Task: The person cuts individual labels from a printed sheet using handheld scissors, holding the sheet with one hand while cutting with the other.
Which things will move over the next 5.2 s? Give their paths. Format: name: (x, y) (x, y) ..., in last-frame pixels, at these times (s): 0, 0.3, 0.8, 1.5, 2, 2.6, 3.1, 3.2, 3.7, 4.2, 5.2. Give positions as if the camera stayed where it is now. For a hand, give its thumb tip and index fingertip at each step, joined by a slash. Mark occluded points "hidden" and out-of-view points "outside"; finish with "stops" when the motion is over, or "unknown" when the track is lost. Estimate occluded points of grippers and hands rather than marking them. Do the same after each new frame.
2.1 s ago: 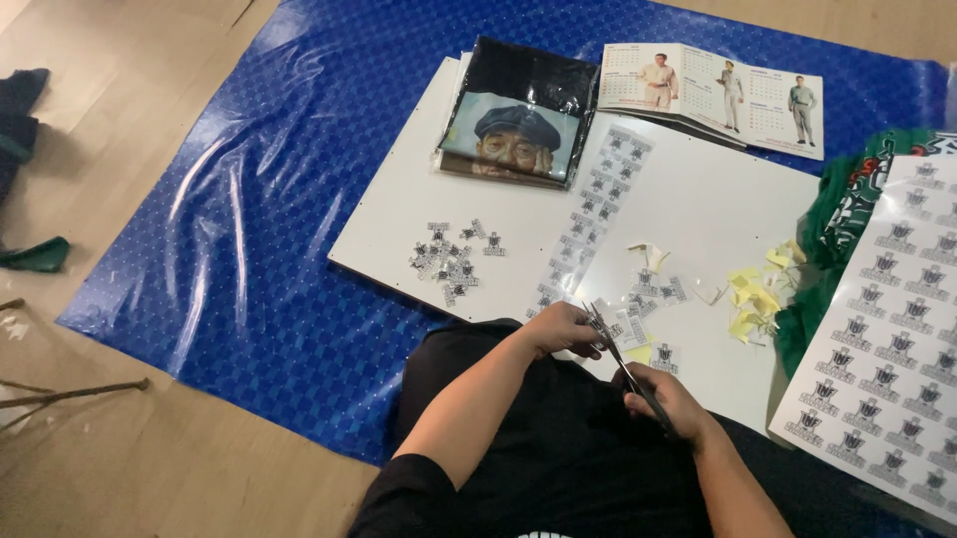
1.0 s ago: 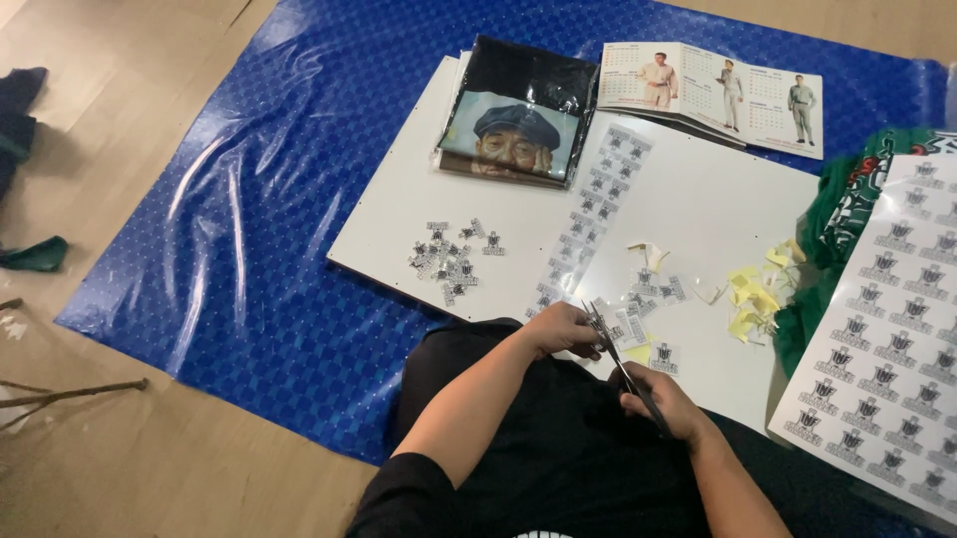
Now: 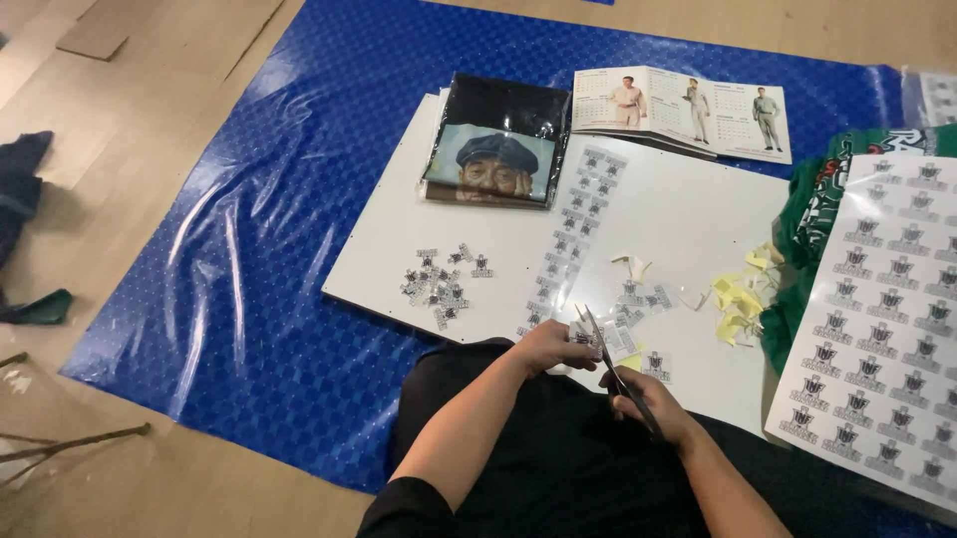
small clear printed label: (583, 338) (586, 341) (593, 341) (591, 340) (593, 346) (593, 348) (595, 350) (595, 350) (600, 355) (598, 354) (593, 349)
left hand: (592, 356)/(592, 357) (577, 334)/(573, 340) (583, 348)/(581, 352) (579, 338)/(576, 344) (583, 344)/(580, 349) (584, 346)/(584, 346) (586, 350)/(585, 350) (587, 351)/(586, 350) (593, 355)/(591, 359) (590, 353)/(585, 356) (586, 344)/(584, 345)
right hand: (611, 400)/(602, 389) (608, 399)/(601, 388) (607, 391)/(597, 378) (615, 381)/(593, 380) stops

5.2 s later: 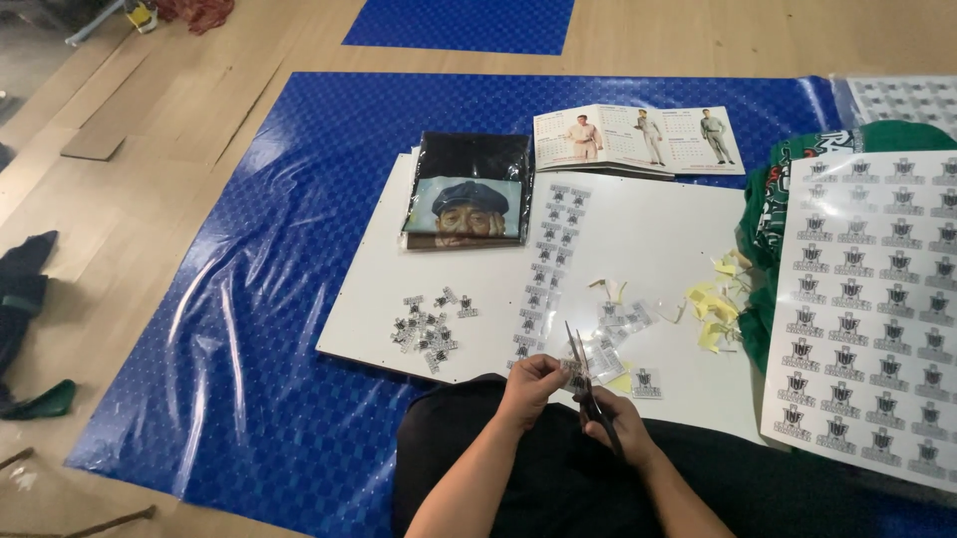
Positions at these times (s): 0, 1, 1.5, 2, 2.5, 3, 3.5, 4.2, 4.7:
left hand: (565, 373)/(564, 375) (560, 368)/(559, 369) (563, 370)/(562, 370) (565, 369)/(565, 370) (562, 366)/(563, 368) (558, 365)/(556, 374) (555, 360)/(551, 346) (559, 372)/(543, 326) (559, 374)/(547, 330)

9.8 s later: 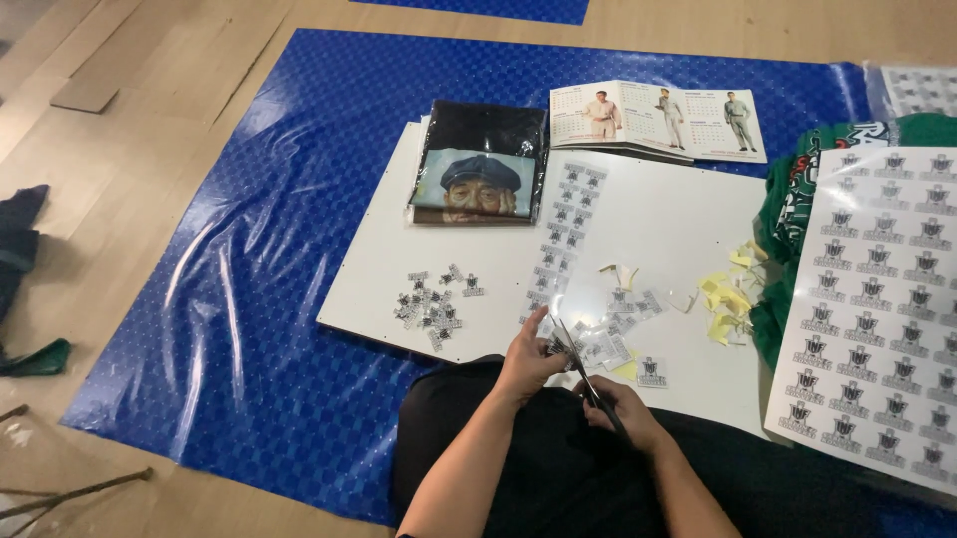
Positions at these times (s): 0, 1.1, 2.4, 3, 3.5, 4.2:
small clear printed label: (556, 347) (574, 348) (588, 371) (593, 372) (584, 365) (570, 351)
left hand: (563, 359)/(546, 310) (570, 354)/(567, 347) (581, 368)/(578, 374) (585, 373)/(582, 378) (572, 362)/(575, 363) (559, 341)/(561, 348)

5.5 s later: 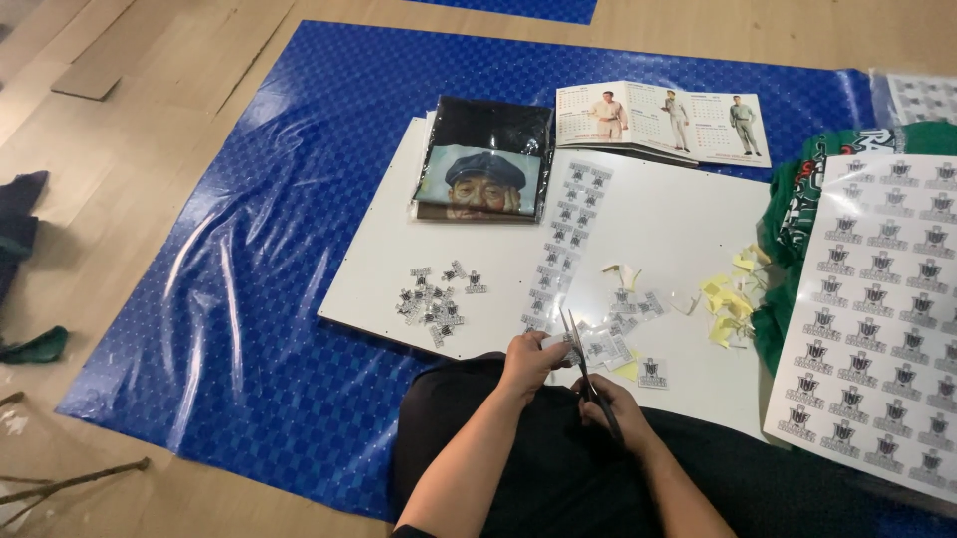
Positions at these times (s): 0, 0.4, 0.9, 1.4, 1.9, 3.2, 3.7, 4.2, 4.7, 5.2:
left hand: (565, 347)/(558, 344) (568, 347)/(561, 344) (567, 347)/(556, 341) (564, 348)/(558, 342) (564, 345)/(552, 339) (568, 348)/(557, 341) (572, 355)/(563, 349) (574, 359)/(570, 355) (575, 360)/(568, 356) (575, 363)/(571, 363)

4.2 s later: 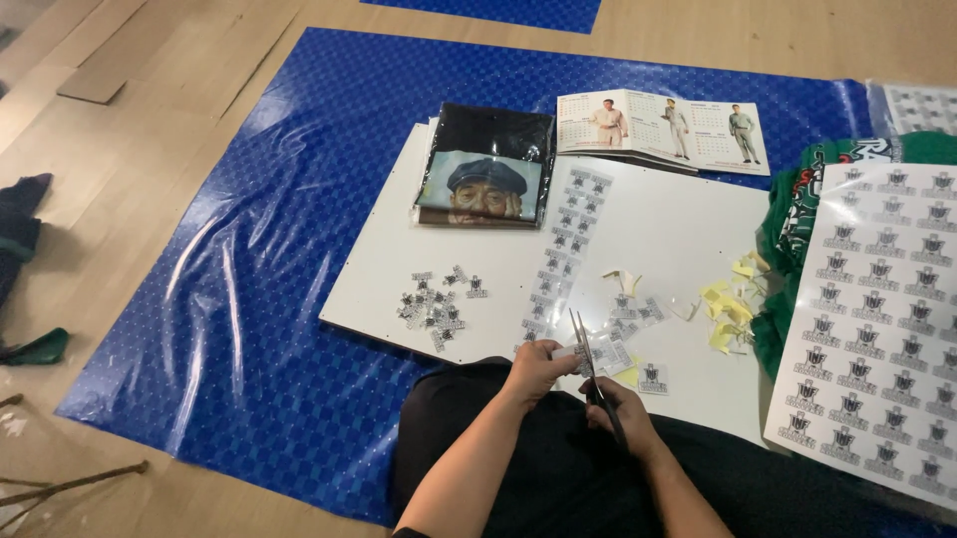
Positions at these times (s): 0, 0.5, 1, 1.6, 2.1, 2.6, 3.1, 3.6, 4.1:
small clear printed label: (574, 359) (575, 360) (574, 362) (571, 360) (566, 357) (558, 356) (562, 343) stops

